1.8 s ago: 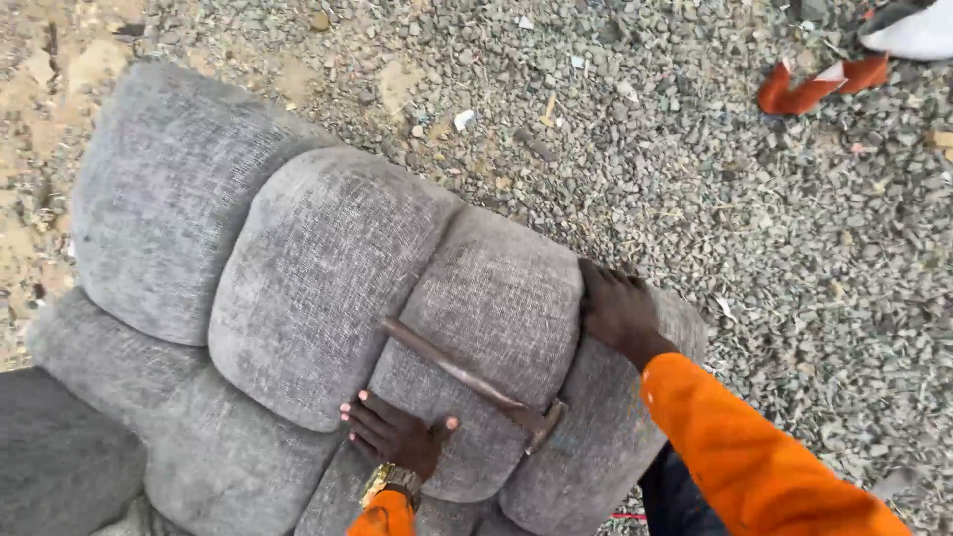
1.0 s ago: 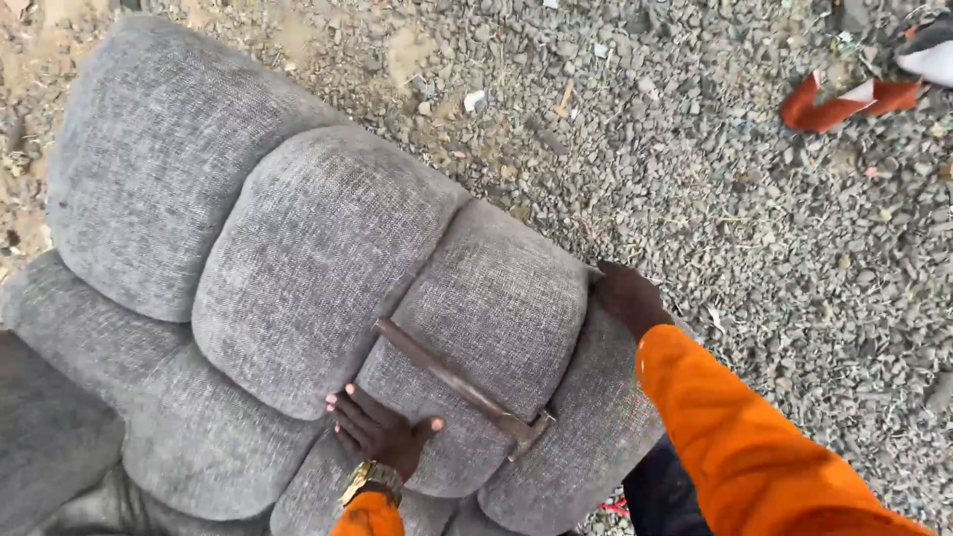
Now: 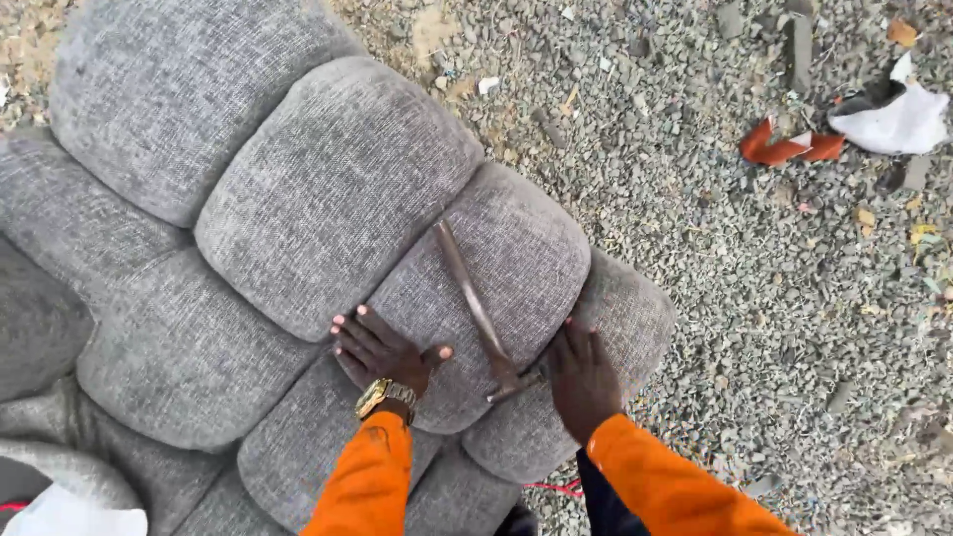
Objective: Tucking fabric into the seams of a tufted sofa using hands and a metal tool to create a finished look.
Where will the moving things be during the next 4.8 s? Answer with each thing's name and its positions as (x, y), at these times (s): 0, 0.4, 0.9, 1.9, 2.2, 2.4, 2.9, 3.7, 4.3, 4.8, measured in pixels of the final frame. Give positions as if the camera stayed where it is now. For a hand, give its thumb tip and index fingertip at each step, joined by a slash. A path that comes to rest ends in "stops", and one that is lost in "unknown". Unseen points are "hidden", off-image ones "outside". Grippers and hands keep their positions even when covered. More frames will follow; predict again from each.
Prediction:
metal hammer with pipe handle: (479, 316) (476, 352) (451, 396) stops
right hand: (556, 363)/(551, 343) (480, 440)/(462, 427) (614, 312)/(587, 288) (462, 448)/(454, 446) (604, 330)/(567, 299) (569, 337)/(562, 331) (590, 362)/(550, 325) (599, 314)/(580, 291) (589, 359)/(545, 343) (463, 450)/(459, 431)

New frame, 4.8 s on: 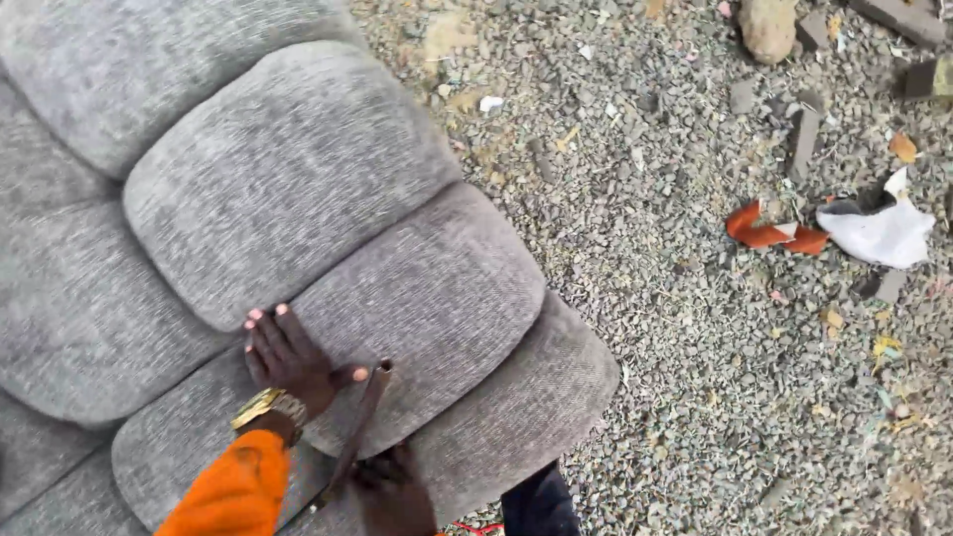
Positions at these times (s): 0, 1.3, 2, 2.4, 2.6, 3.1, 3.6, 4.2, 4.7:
left hand: (375, 372)/(277, 304) (520, 203)/(500, 171) (516, 199)/(495, 176) (510, 199)/(492, 175) (510, 196)/(492, 176) (508, 199)/(489, 176) (507, 201)/(491, 175) (506, 201)/(489, 177) (493, 216)/(479, 190)
right hand: (366, 481)/(367, 460) (553, 299)/(558, 284) (524, 265)/(522, 257) (541, 281)/(545, 263) (542, 270)/(542, 253) (543, 299)/(531, 293) (540, 305)/(537, 304) (549, 295)/(541, 297) (546, 288)/(546, 287)

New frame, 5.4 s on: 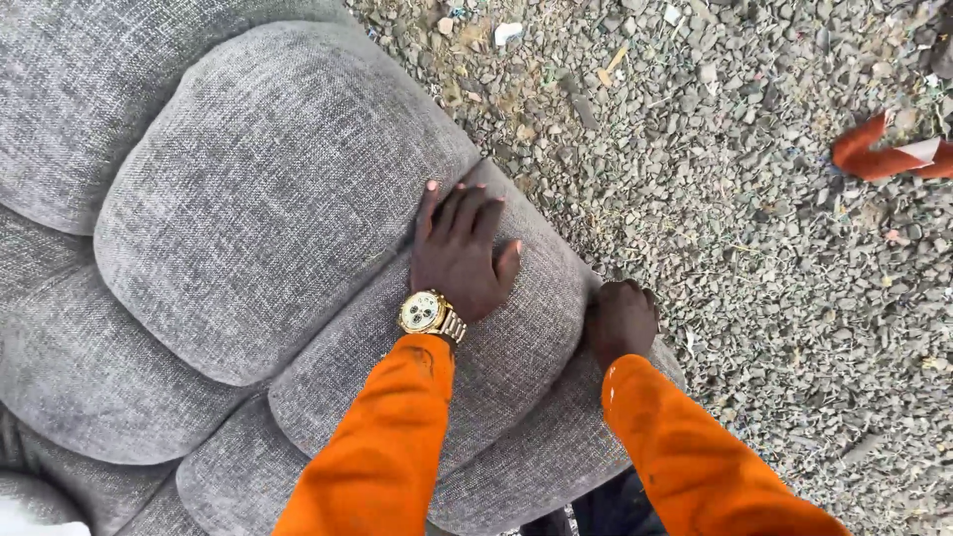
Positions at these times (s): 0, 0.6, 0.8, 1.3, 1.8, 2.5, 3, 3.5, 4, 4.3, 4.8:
left hand: (521, 237)/(501, 200) (523, 230)/(503, 195) (526, 233)/(507, 197) (527, 238)/(512, 204) (595, 300)/(577, 260) (621, 267)/(601, 270) (595, 283)/(585, 275) (598, 277)/(591, 272) (598, 276)/(591, 267) (604, 266)/(596, 259) (612, 234)/(605, 240)
right hand: (600, 301)/(599, 306) (595, 285)/(591, 296) (606, 291)/(606, 298) (601, 307)/(605, 304) (595, 311)/(606, 311) (613, 302)/(622, 297) (608, 297)/(602, 299) (611, 282)/(603, 286) (594, 301)/(597, 294) (599, 285)/(599, 289) (595, 271)/(597, 278)

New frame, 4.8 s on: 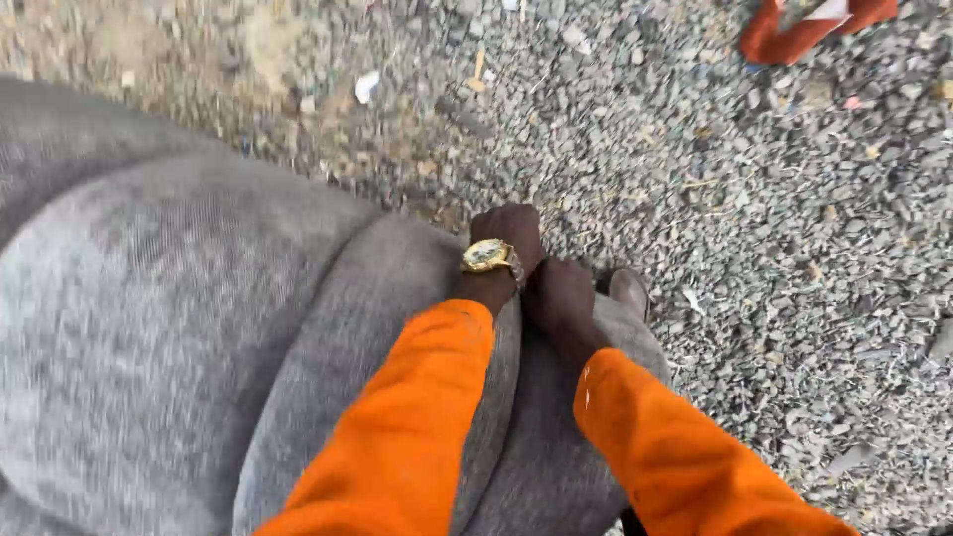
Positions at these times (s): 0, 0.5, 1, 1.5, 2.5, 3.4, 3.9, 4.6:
left hand: (531, 232)/(530, 241) (605, 474)/(532, 407) (580, 404)/(534, 365) (576, 488)/(524, 409) (569, 311)/(522, 279) (545, 507)/(505, 439) (120, 277)/(53, 245) (74, 193)/(46, 167)
right hand: (536, 275)/(542, 281) (543, 271)/(541, 290) (551, 280)/(537, 295) (551, 280)/(534, 289) (550, 276)/(542, 278) (566, 331)/(556, 324) (568, 328)/(534, 352) (561, 312)/(549, 308)

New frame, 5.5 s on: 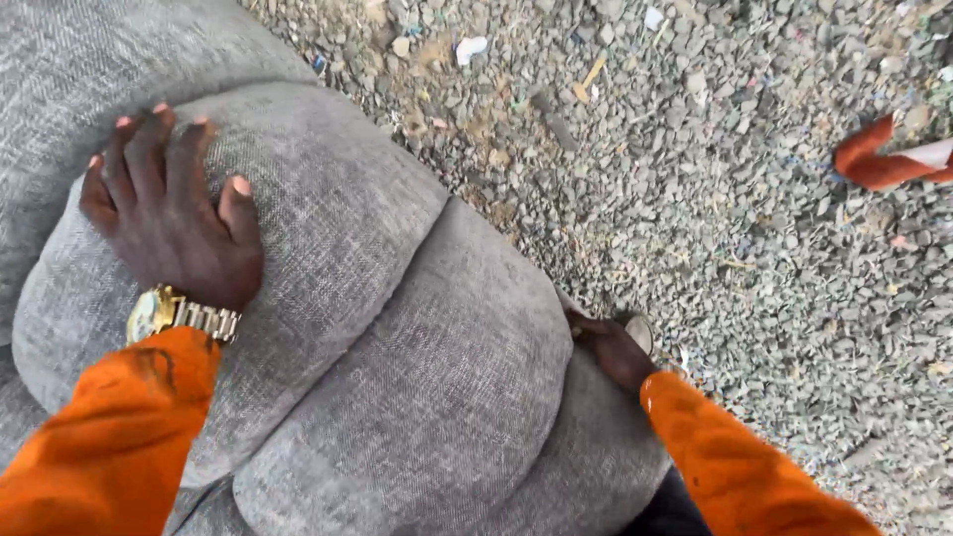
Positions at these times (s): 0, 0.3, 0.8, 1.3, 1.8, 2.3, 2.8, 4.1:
left hand: (235, 177)/(209, 133) (241, 182)/(213, 135) (251, 182)/(217, 133) (256, 184)/(229, 140) (242, 185)/(216, 138) (243, 187)/(214, 141) (223, 186)/(179, 128) (202, 185)/(156, 138)
right hand: (577, 337)/(556, 325) (573, 332)/(557, 316) (556, 305)/(551, 298) (573, 322)/(551, 280) (556, 307)/(542, 279) (556, 303)/(561, 301) (442, 484)/(429, 411) (341, 364)/(355, 329)

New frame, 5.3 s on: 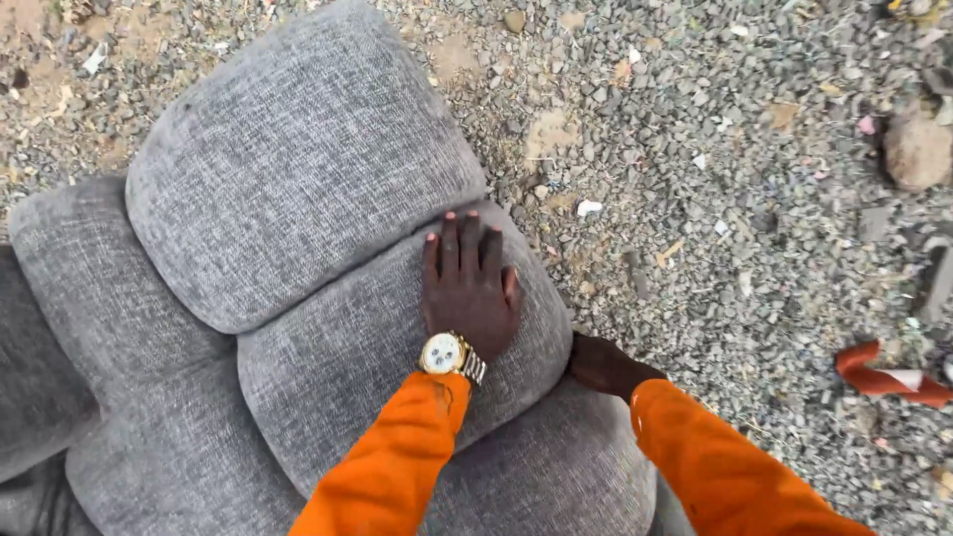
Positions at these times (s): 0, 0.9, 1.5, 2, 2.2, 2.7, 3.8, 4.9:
left hand: (510, 267)/(492, 233) (515, 260)/(502, 219) (517, 266)/(501, 226) (514, 264)/(497, 224) (517, 263)/(504, 223) (510, 265)/(497, 226) (546, 428)/(571, 360) (496, 491)/(478, 444)
right hand: (559, 366)/(559, 356) (547, 345)/(546, 344) (554, 343)/(550, 340) (548, 385)/(549, 370) (558, 342)/(553, 325) (597, 411)/(606, 364) (532, 416)/(574, 372) (491, 439)/(546, 373)

